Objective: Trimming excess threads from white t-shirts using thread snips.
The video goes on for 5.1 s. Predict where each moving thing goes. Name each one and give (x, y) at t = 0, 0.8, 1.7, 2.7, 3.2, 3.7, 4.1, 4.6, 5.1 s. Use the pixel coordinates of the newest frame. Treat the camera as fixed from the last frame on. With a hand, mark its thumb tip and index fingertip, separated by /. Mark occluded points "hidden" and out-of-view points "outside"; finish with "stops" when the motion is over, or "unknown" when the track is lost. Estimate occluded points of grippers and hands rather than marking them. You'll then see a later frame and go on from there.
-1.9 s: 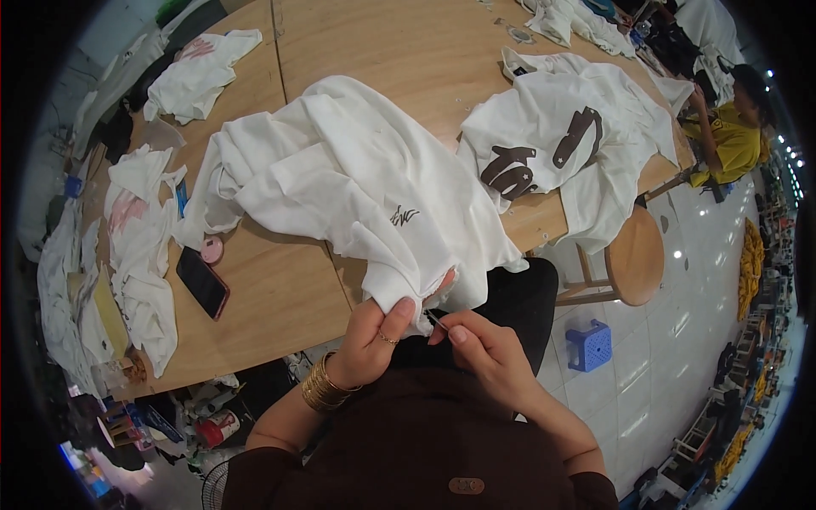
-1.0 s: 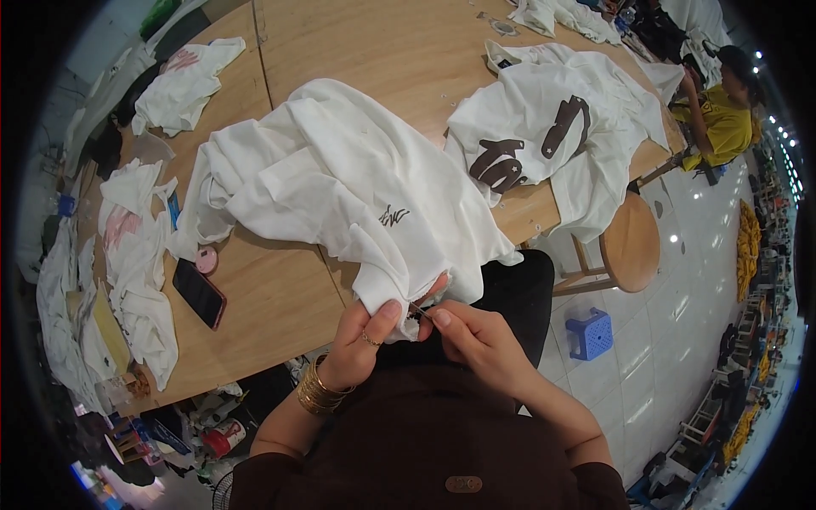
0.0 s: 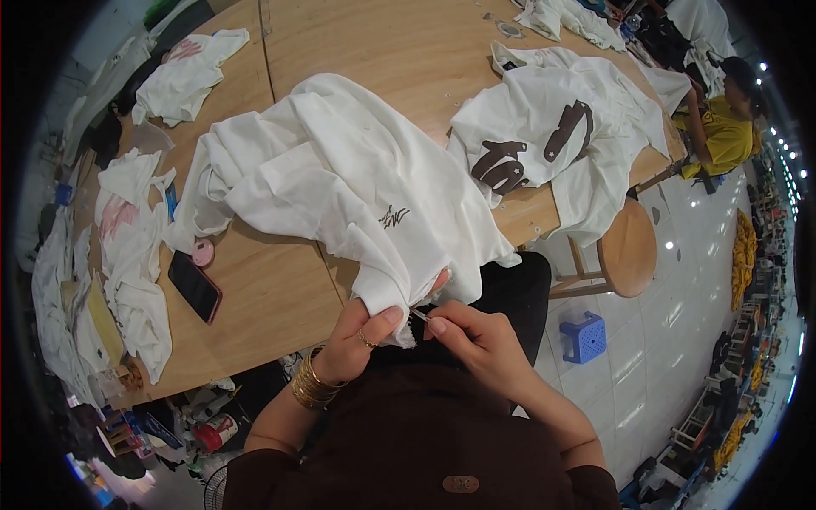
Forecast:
blue-handled thread snips: (425, 317) (421, 319) (431, 310) (432, 317) (426, 325) (429, 306) (453, 326) (460, 304) (444, 328)
left hand: (393, 316)/(404, 277) (387, 311)/(407, 275) (392, 326)/(407, 276) (393, 329)/(408, 272) (391, 329)/(400, 274) (388, 332)/(401, 275) (406, 318)/(422, 300) (400, 311)/(413, 292) (399, 311)/(410, 284)
right hand: (433, 326)/(432, 326) (428, 328)/(427, 325) (435, 319)/(435, 316) (439, 325)/(439, 329) (435, 332)/(434, 335) (435, 320)/(437, 321) (437, 324)/(434, 304) (441, 303)/(445, 288) (452, 330)/(445, 321)

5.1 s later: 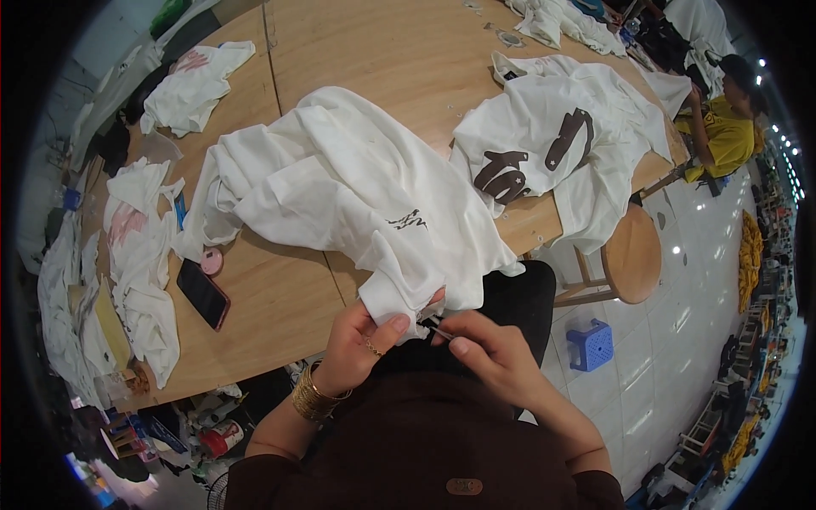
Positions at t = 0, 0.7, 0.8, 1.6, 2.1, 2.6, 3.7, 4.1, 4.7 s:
blue-handled thread snips: (445, 335) (432, 328) (432, 327) (429, 329) (427, 328) (429, 325) (422, 330) stops
left hand: (402, 319)/(413, 293) (404, 326)/(417, 303) (404, 326)/(417, 303) (398, 325)/(413, 300) (398, 326)/(411, 305) (396, 329)/(411, 308) (390, 328)/(408, 303) (385, 330)/(405, 301) (383, 334)/(402, 300)
right hand: (453, 337)/(446, 328) (439, 337)/(443, 334) (439, 337)/(444, 333) (437, 335)/(438, 340) (434, 336)/(435, 341) (435, 331)/(434, 340) (430, 337)/(430, 340) stops

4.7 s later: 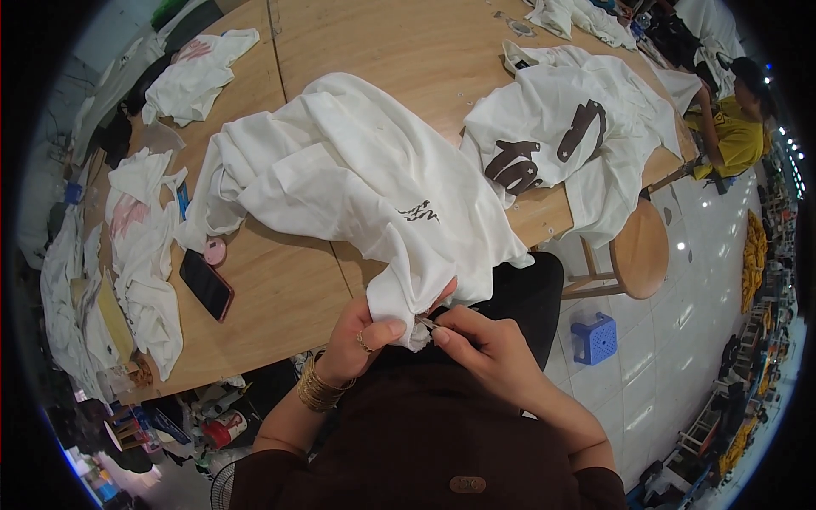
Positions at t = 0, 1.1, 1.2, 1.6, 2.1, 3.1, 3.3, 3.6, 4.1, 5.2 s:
blue-handled thread snips: (430, 325) (428, 324) (428, 326) (430, 325) (429, 325) (436, 330) (432, 327) (430, 326) (457, 330) (461, 300)
left hand: (393, 327)/(412, 292) (395, 329)/(414, 295) (395, 330)/(414, 294) (404, 334)/(418, 287) (393, 327)/(416, 292) (394, 339)/(419, 274) (396, 342)/(417, 283) (401, 342)/(416, 283) (407, 344)/(430, 300) (391, 302)/(406, 273)
right hand: (439, 335)/(441, 335) (435, 335)/(438, 330) (435, 337)/(437, 330) (434, 335)/(437, 327) (436, 336)/(436, 330) (444, 339)/(445, 337) (440, 338)/(440, 334) (437, 338)/(440, 331) (439, 330)/(443, 303) (444, 307)/(451, 283)

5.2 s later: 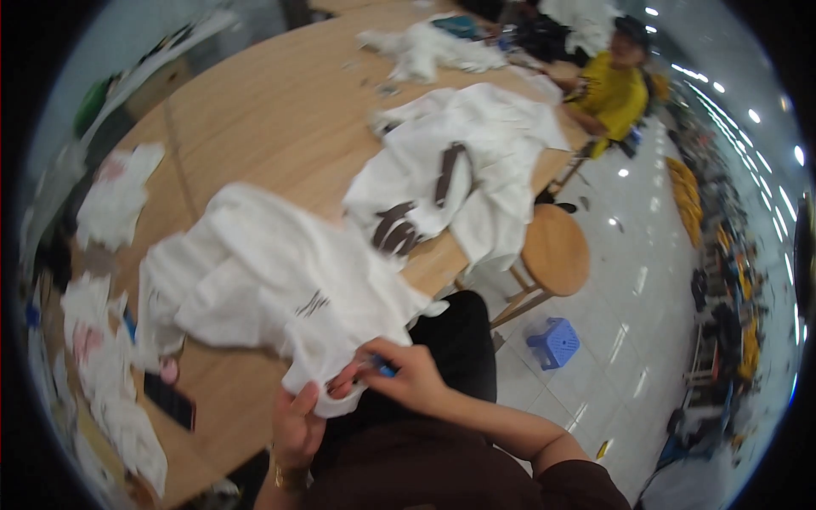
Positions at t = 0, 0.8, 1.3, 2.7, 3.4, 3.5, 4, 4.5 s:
white t-shirt with small black logo: (281, 287) (291, 278) stops
blue-handled thread snips: (379, 366) (403, 351) (396, 349) (387, 368) (386, 375) (382, 376) stops
left hand: (314, 385)/(323, 356) (310, 366)/(320, 347) (309, 375)/(324, 347) (323, 372)/(318, 333) (328, 374)/(324, 333) stops
right hand: (366, 376)/(365, 354) (391, 362)/(386, 319) (389, 359)/(383, 322) (380, 381)/(367, 353) (377, 387)/(372, 364) (376, 389)/(372, 369) (374, 391)/(371, 377) (376, 388)/(374, 376)

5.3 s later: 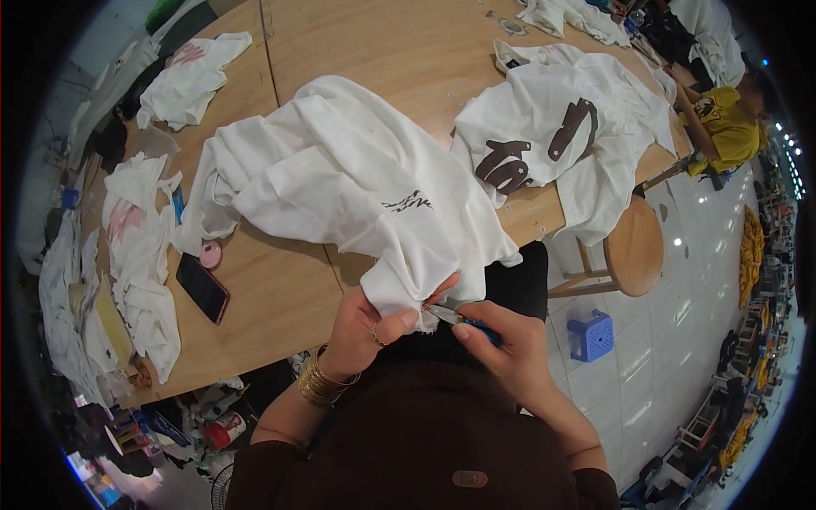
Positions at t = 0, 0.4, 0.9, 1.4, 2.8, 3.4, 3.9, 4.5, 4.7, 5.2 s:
left hand: (410, 312)/(421, 282) (411, 308)/(422, 279) (414, 313)/(425, 280) (410, 313)/(420, 283) (414, 322)/(420, 283) (409, 323)/(419, 282) (410, 322)/(420, 281) (404, 333)/(421, 281) stops

